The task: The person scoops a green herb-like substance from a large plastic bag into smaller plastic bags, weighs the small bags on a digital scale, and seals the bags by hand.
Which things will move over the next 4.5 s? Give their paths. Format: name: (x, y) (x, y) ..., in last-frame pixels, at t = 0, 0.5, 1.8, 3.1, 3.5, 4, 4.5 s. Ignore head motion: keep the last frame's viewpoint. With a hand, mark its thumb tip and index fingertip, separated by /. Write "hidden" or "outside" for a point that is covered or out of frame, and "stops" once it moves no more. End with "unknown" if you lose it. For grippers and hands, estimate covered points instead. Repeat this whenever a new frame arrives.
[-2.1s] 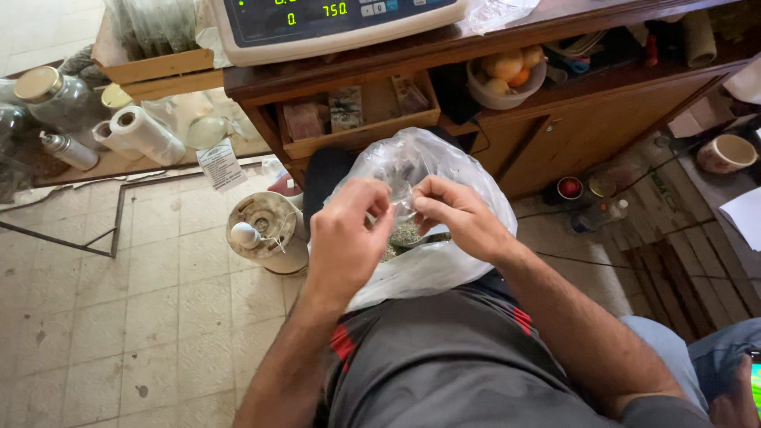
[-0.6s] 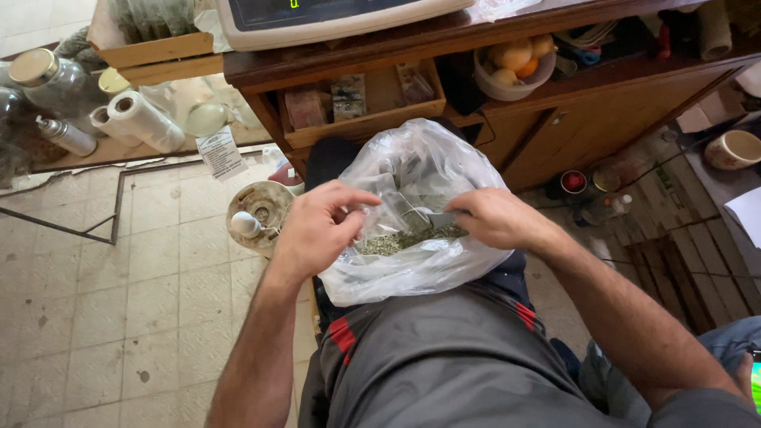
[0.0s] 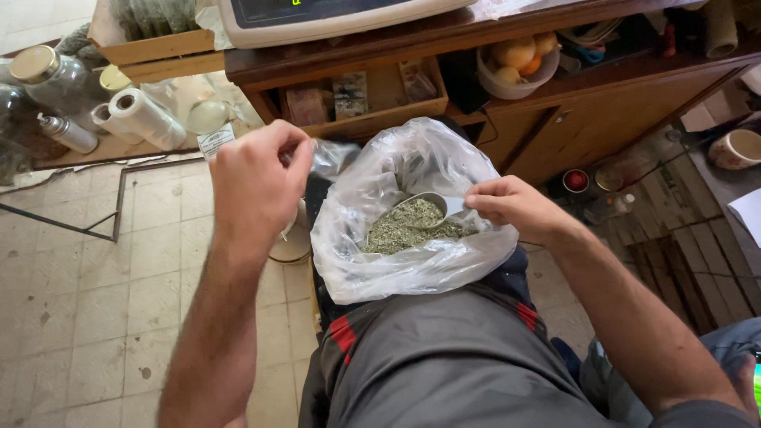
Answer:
small clear plastic bag: (332, 158) (369, 159) (399, 190) (407, 218) (412, 224) (447, 215) (455, 198)
grey plastic scoop: (440, 208) (453, 215) (443, 216) (434, 224) (437, 228) (437, 231) (443, 221)
left hand: (301, 136)/(300, 140) (380, 187)/(381, 182) (412, 204)/(411, 205) (395, 240)/(409, 203) (406, 254)/(434, 198) (440, 250)/(461, 198) (429, 243)/(449, 188)
right hand: (468, 202)/(459, 207) (484, 225)/(474, 206) (464, 224)/(458, 204) (458, 235)/(446, 215) (461, 236)/(446, 218) (456, 234)/(450, 227) (467, 222)/(462, 203)

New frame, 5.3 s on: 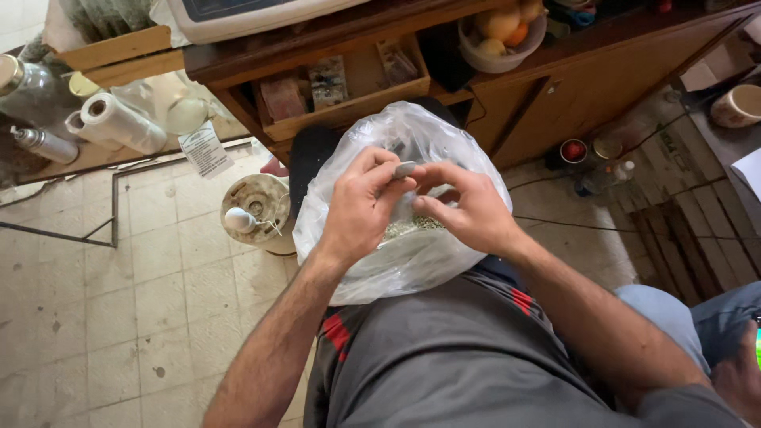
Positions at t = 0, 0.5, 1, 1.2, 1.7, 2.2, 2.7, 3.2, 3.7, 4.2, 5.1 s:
small clear plastic bag: (402, 200) (395, 196) (395, 195) (393, 195) (408, 171) (407, 165) (383, 163) (378, 122) (368, 185) (363, 132) (405, 182)
grey plastic scoop: (403, 190) (390, 189) (387, 188) (387, 193) (410, 172) (410, 177) (387, 187) (377, 202) (366, 219) (406, 158) (442, 173)
left hand: (414, 176)/(419, 176) (404, 169)/(398, 164) (399, 171)/(393, 162) (393, 167)/(378, 140) (405, 153)/(399, 117) (398, 147)/(401, 141) (354, 155)/(352, 167) (374, 146)/(365, 142) (383, 148)/(352, 156) (339, 106)/(340, 119) (333, 216)/(364, 205)
right hand: (415, 201)/(413, 173) (407, 201)/(403, 187) (409, 189)/(406, 188) (407, 187)/(407, 189) (414, 129)/(411, 138) (405, 108)/(403, 121) (389, 114)/(394, 122) (397, 96)/(403, 106) (395, 95)/(401, 104) (383, 202)/(377, 118) (471, 187)/(434, 175)

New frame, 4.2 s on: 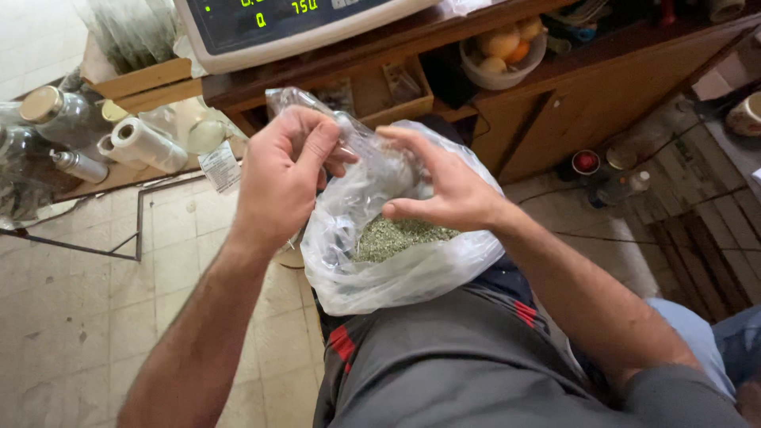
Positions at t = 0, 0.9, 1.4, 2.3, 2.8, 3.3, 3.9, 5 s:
small clear plastic bag: (363, 149) (407, 195) (399, 197) (396, 203) (409, 225) (408, 229) hidden (356, 238)
grey plastic scoop: (398, 172) (438, 186) (409, 194) (402, 209) (402, 226) (402, 201) hidden (409, 184)
left hand: (339, 126)/(341, 138) (339, 228)/(368, 217) (354, 211)/(354, 212) (326, 214)/(322, 220) (353, 179)/(347, 193) (300, 164)/(313, 205) (384, 201)/(393, 202) (334, 221)/(330, 218)
right hand: (383, 214)/(378, 136) (470, 199)/(434, 188) (451, 215)/(402, 190) (440, 228)/(427, 218) (397, 258)/(396, 247) (402, 259)/(382, 234) (412, 238)/(409, 182) (453, 187)/(452, 174)

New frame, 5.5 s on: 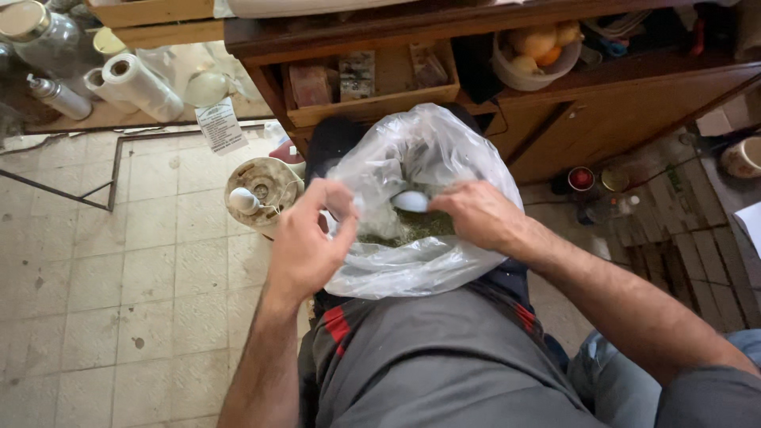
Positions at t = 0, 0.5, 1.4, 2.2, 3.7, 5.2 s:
small clear plastic bag: (371, 212) (391, 255) (390, 207) (421, 192) (442, 191) (420, 193)
grey plastic scoop: (420, 202) (431, 239) (453, 204) (483, 198) (555, 147) (517, 133)
left hand: (352, 217)/(349, 203) (383, 273)/(408, 232) (378, 180)/(389, 197) (420, 158)/(423, 165) (436, 143)/(458, 131) (420, 129)/(434, 126)
right hand: (452, 212)/(436, 210) (447, 230)/(438, 230) (478, 195)/(465, 194) (508, 203)/(502, 187) (579, 152)/(570, 137) (555, 128)/(550, 107)

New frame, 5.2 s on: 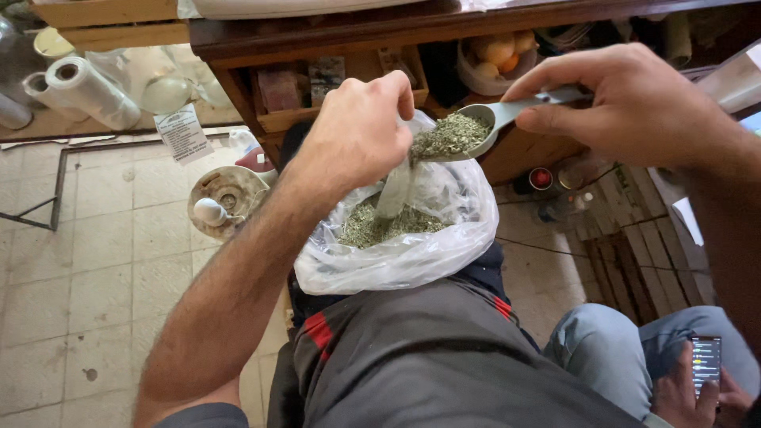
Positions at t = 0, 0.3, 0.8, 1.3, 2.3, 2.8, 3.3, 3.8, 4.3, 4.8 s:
small clear plastic bag: (396, 188) (395, 183) (401, 187) (400, 190) (411, 200) (414, 207) (409, 205) (400, 195) (397, 182) (365, 169)
grey plastic scoop: (487, 122) (498, 122) (489, 132) (491, 134) (528, 143) (521, 156) (476, 156) (446, 147) (472, 127) (406, 204)
left hand: (393, 125)/(407, 122) (389, 128)/(401, 126) (407, 131)/(416, 125) (405, 131)/(423, 128) (445, 154)/(454, 144) (459, 153)/(466, 144) (433, 147)/(449, 132) (416, 145)/(425, 132) (385, 140)/(396, 132) (327, 152)/(336, 139)
right hand: (520, 120)/(514, 101) (536, 122)/(524, 106) (519, 134)/(511, 115) (521, 136)/(513, 117) (562, 148)/(551, 131) (550, 158)/(543, 140) (496, 151)/(490, 137) (468, 128)/(483, 136) (505, 114)/(488, 117) (442, 213)/(428, 213)

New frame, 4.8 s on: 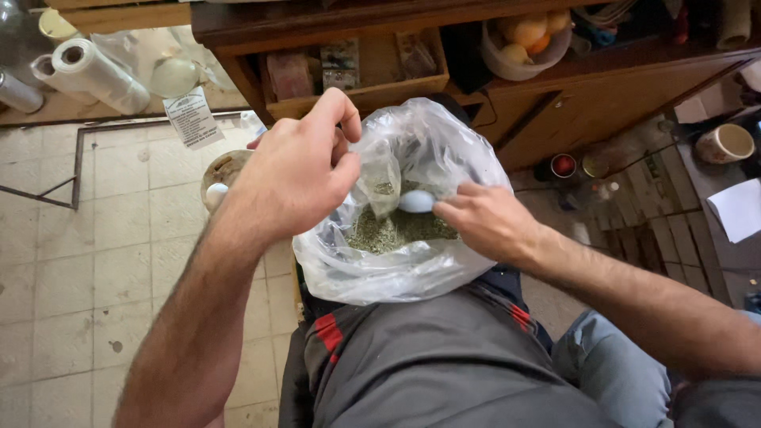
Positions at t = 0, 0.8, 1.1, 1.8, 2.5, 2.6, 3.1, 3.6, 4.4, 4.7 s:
small clear plastic bag: (380, 176) (377, 175) (376, 177) (390, 180) (405, 196) (408, 196) (412, 193) (387, 161) stops
grey plastic scoop: (422, 202) (422, 245) (440, 218) (518, 156) (472, 139) (468, 141) (481, 150) (440, 200) (419, 238) (439, 215)
left hand: (340, 158)/(350, 143) (335, 152)/(341, 134) (333, 149)/(336, 130) (364, 143)/(369, 128) (408, 145)/(417, 130) (414, 146)/(420, 130) (398, 152)/(410, 134) (351, 122)/(358, 95) stops
right hand: (460, 213)/(445, 213) (446, 230)/(438, 234) (467, 203)/(454, 208) (554, 168)/(533, 141) (494, 138)/(488, 124) (494, 134)/(487, 130) (518, 131)/(503, 142) (481, 208)/(470, 202) (438, 230)/(424, 235) (465, 203)/(450, 203)

